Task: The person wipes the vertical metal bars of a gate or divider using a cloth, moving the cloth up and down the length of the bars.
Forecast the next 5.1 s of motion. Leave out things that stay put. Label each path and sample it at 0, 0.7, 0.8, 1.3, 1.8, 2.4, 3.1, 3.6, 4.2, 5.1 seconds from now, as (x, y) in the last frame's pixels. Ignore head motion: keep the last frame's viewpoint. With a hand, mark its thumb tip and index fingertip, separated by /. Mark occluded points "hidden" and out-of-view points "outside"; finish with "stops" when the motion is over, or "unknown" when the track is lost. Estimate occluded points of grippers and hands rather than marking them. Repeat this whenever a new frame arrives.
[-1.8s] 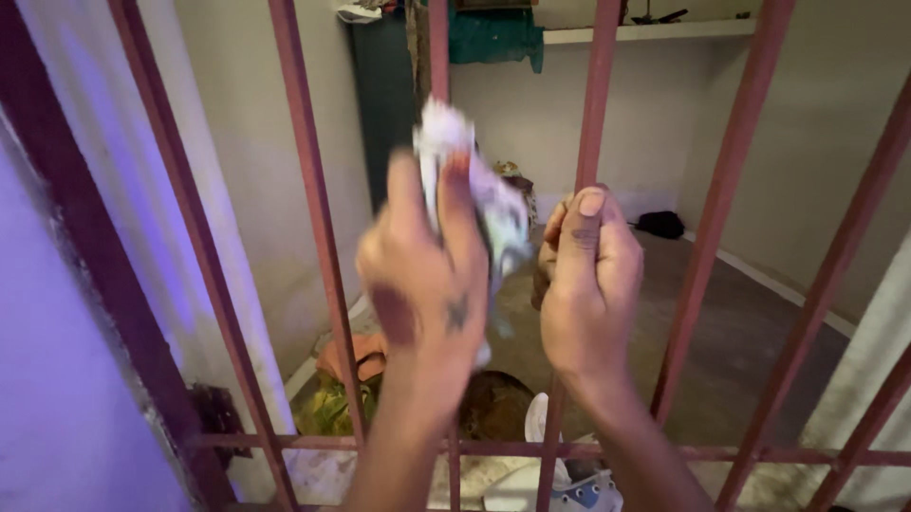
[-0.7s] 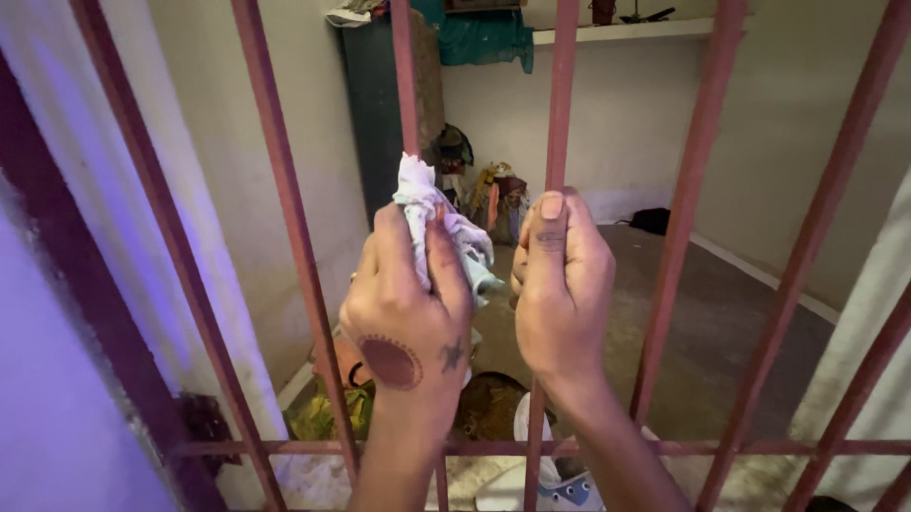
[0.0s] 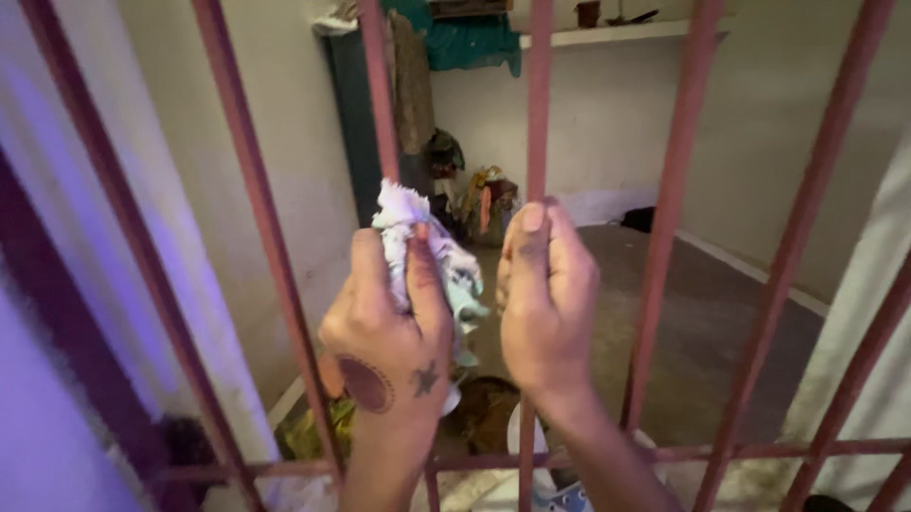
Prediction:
white pastel-patterned cloth: (424, 256) (427, 282) (421, 260) (410, 227) (412, 238) (416, 226) (421, 263) (411, 150) (334, 275) (267, 176)
left hand: (415, 228)/(402, 246) (373, 190)/(423, 201) (354, 145)/(427, 174) (451, 228)/(364, 200) (433, 231)/(387, 176) (447, 248)/(363, 217) (436, 260)/(375, 229) (423, 172)/(350, 146) (377, 240)/(252, 239) (285, 195)/(219, 193)

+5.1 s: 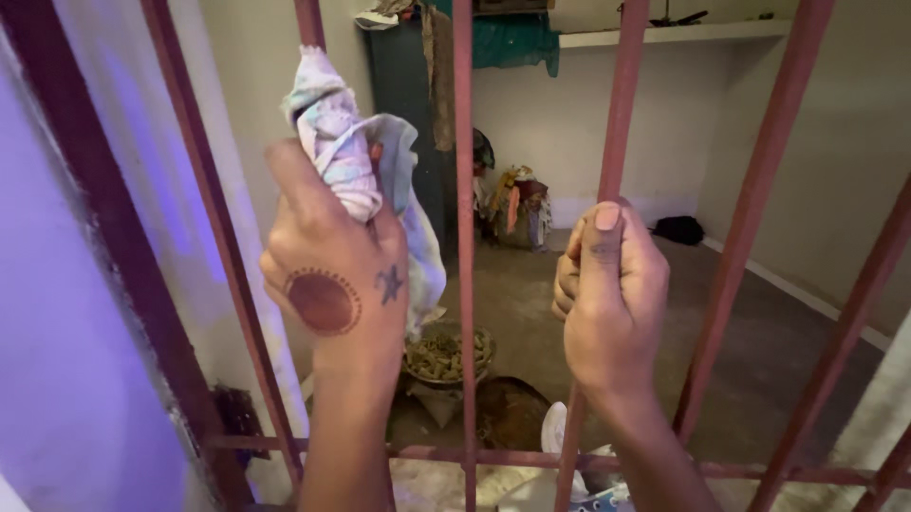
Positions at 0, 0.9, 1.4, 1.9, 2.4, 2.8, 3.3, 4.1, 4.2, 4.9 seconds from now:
white pastel-patterned cloth: (356, 159) (384, 330) (371, 240) (226, 247) (261, 244) (260, 281) (254, 300) (250, 256) (245, 266) (649, 165)
left hand: (369, 179)/(312, 173) (377, 314)/(341, 313) (383, 206)/(339, 225) (252, 221)/(145, 231) (254, 199)/(268, 211) (267, 233)/(235, 240) (269, 274)/(231, 295) (271, 276)/(208, 281) (274, 280)/(198, 292) (554, 293)/(532, 201)
right hand: (613, 212)/(579, 258) (612, 213)/(578, 256) (613, 211)/(580, 252) (596, 210)/(600, 209) (430, 221)/(477, 154) (462, 221)/(451, 188) (459, 221)/(452, 187) (465, 222)/(462, 188) (467, 220)/(462, 182) (717, 151)/(693, 148)

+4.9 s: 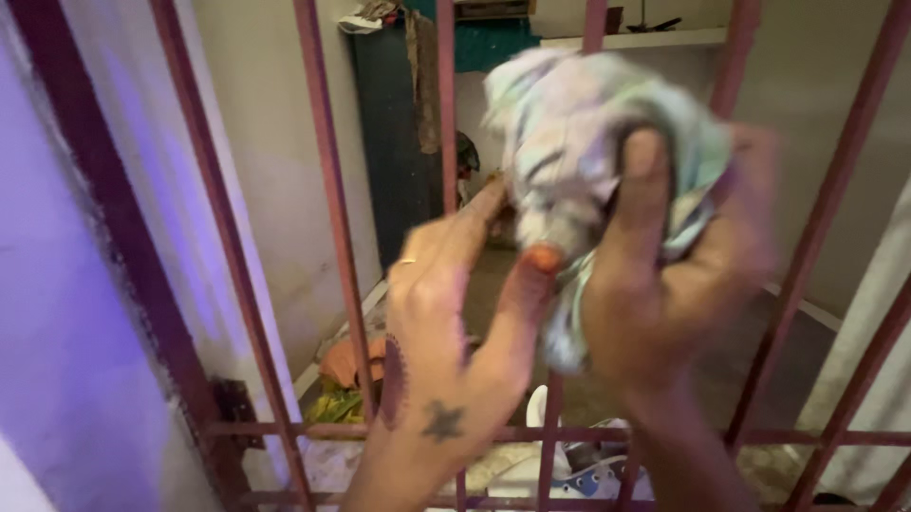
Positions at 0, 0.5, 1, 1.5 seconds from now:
white pastel-patterned cloth: (598, 149) (546, 151) (552, 150) (713, 104)
left hand: (518, 249)/(505, 184) (462, 191)/(463, 188) (468, 176)/(474, 209) (465, 182)/(476, 204)
right hand: (648, 135)/(633, 135) (592, 151)/(619, 148) (550, 174)/(569, 131) (732, 111)/(743, 61)

